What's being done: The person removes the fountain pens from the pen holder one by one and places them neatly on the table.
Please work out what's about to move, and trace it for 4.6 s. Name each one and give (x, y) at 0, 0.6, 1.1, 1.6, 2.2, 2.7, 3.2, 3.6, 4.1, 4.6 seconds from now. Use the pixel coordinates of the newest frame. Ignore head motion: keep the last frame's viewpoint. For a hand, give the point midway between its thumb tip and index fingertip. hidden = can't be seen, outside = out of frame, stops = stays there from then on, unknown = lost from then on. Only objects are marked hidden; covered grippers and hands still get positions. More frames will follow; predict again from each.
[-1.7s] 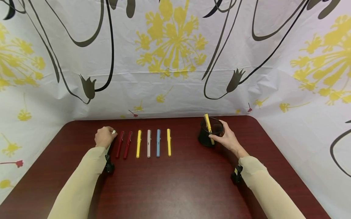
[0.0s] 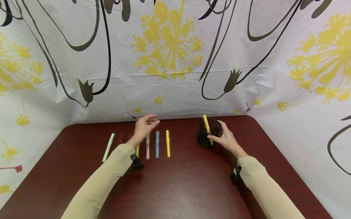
yellow fountain pen: (208, 130) (208, 130) (208, 130) (208, 130) (208, 130) (209, 130) (211, 129) (209, 125) (201, 116) (187, 118)
left hand: (161, 119) (191, 118) (202, 117) (207, 116) (208, 117) (211, 118) (213, 119) (211, 115) (200, 106) (185, 104)

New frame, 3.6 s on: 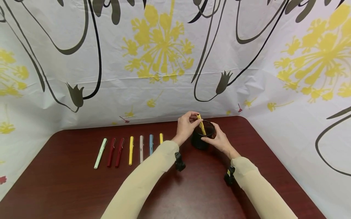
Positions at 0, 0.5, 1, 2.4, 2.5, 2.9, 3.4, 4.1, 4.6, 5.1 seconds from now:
yellow fountain pen: (202, 127) (194, 118) (180, 121) (126, 141) (121, 142) (108, 143) (98, 146) (89, 151) stops
left hand: (204, 117) (192, 107) (177, 106) (127, 124) (123, 125) (111, 126) (103, 130) (97, 136) stops

